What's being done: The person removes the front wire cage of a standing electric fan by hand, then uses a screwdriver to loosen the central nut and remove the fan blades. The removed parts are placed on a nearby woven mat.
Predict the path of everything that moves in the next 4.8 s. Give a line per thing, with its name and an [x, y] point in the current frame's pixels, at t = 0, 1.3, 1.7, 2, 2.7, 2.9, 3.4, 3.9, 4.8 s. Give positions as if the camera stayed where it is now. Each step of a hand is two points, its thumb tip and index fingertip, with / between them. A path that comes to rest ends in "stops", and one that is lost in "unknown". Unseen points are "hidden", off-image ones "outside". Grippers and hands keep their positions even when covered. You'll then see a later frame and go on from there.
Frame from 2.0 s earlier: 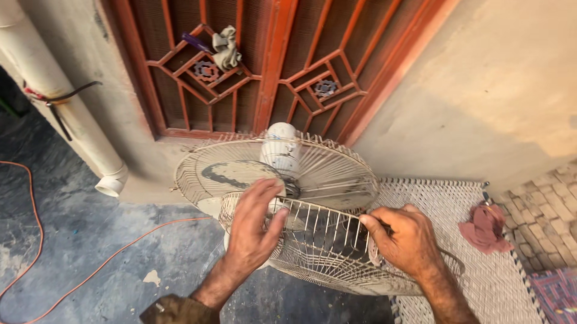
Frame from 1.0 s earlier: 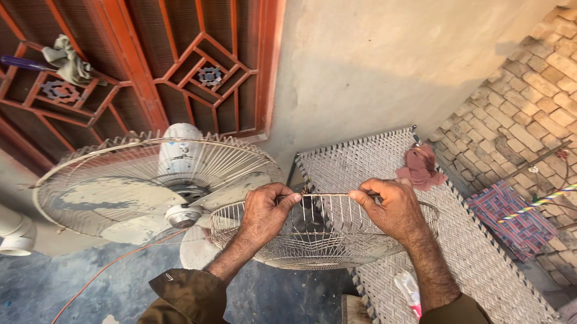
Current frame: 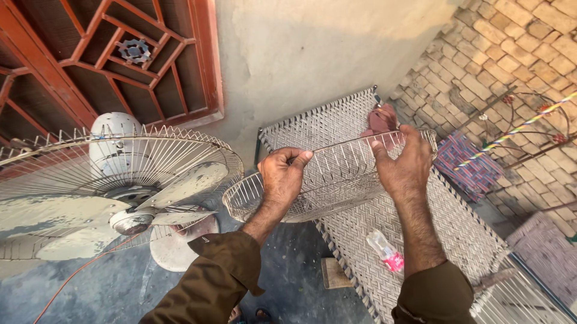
round wire front fan cage: [330, 180] [332, 111] [324, 103] [319, 95] [314, 94] [309, 88] [308, 84] [317, 84] [317, 84]
left hand: [310, 154]/[305, 154] [314, 88]/[311, 92] [304, 73]/[297, 75] [319, 79]/[314, 64] [312, 91]/[310, 63] [310, 94]/[308, 65] [305, 96]/[298, 70] [288, 94]/[277, 69] [169, 121]/[156, 91]
right hand: [375, 148]/[405, 129] [369, 63]/[369, 64] [349, 60]/[351, 56] [333, 58]/[336, 47] [324, 74]/[325, 48] [322, 78]/[327, 54] [316, 79]/[321, 57] [286, 81]/[283, 64] [181, 112]/[163, 88]

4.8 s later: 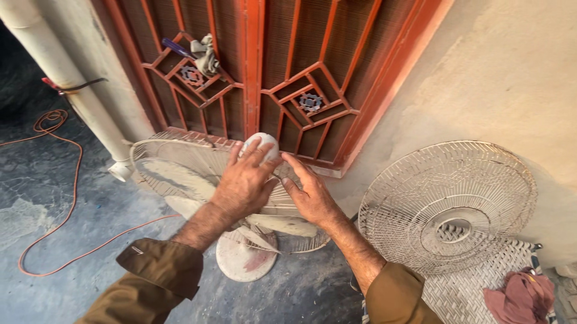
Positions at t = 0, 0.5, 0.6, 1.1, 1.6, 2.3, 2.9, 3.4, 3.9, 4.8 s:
left hand: [271, 182]/[279, 155] [214, 169]/[212, 139] [212, 173]/[210, 141] [206, 181]/[208, 144] [209, 188]/[206, 145] [209, 194]/[213, 148] [199, 194]/[205, 149] [201, 195]/[202, 150] [168, 142]/[169, 121] [188, 59]/[182, 43]
right hand: [285, 180]/[287, 154] [263, 185]/[272, 156] [265, 189]/[271, 156] [266, 194]/[269, 158] [264, 194]/[265, 161] [260, 185]/[276, 163] [254, 183]/[273, 164] [211, 174]/[230, 150] [157, 121]/[181, 102] [157, 84]/[179, 69]

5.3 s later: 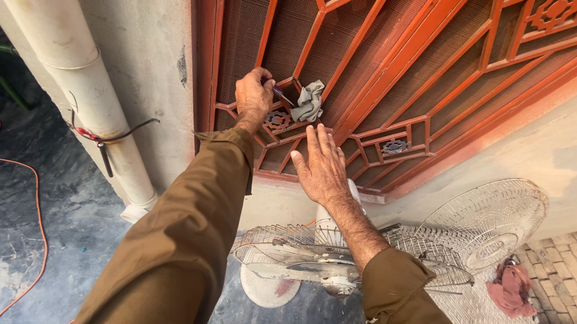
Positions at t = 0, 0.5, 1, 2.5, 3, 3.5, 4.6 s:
purple-handled screwdriver: [278, 93] [298, 137] [417, 182] [413, 281] [406, 284] [397, 280] [399, 274]
left hand: [272, 83]/[270, 79] [294, 124]/[292, 117] [437, 213]/[455, 205] [317, 288]/[323, 267] [337, 290]/[341, 266] [375, 288]/[376, 278] [380, 279]/[370, 273]
right hand: [295, 152]/[312, 127] [306, 165]/[315, 126] [382, 217]/[423, 175] [402, 283]/[425, 267] [401, 285]/[415, 271] [390, 278]/[403, 267] [396, 274]/[401, 260]

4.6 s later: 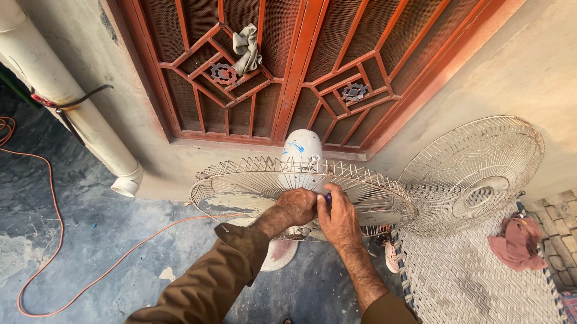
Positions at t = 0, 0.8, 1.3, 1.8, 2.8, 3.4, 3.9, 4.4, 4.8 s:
right hand: [320, 198]/[327, 186] [318, 199]/[323, 184] [319, 200]/[323, 184] [314, 204]/[313, 182] [324, 188]/[317, 191] [317, 190]/[316, 190] [316, 198]/[325, 191] [319, 203]/[316, 195] [318, 204]/[318, 188]

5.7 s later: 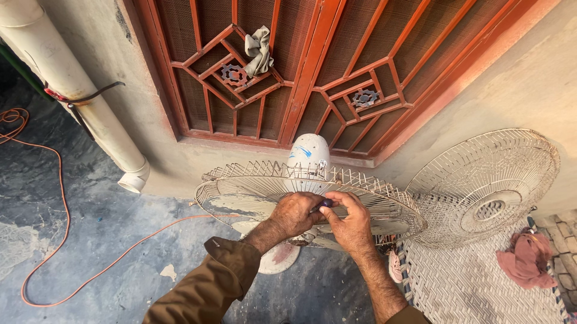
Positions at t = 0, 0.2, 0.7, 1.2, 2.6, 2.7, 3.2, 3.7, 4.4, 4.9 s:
left hand: [326, 217]/[323, 204] [326, 218]/[322, 204] [326, 217]/[318, 206] [322, 214]/[322, 202] [325, 218]/[314, 208] [325, 218]/[314, 208] [322, 217]/[321, 202] [326, 216]/[323, 204] [323, 217]/[320, 202] [312, 192]/[312, 180]

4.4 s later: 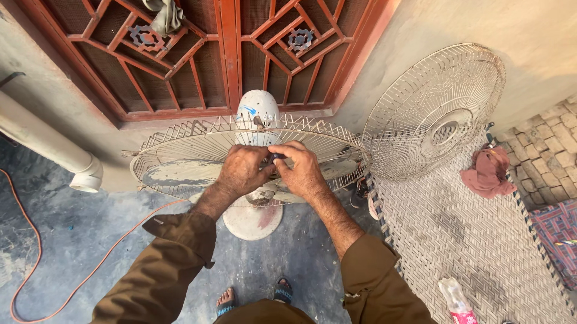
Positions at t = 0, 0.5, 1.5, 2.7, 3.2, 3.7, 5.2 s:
left hand: [273, 168]/[269, 154] [257, 145]/[255, 134] [266, 156]/[271, 138] [266, 162]/[263, 151] [268, 162]/[266, 149] [271, 159]/[263, 150] [266, 154]/[262, 140]

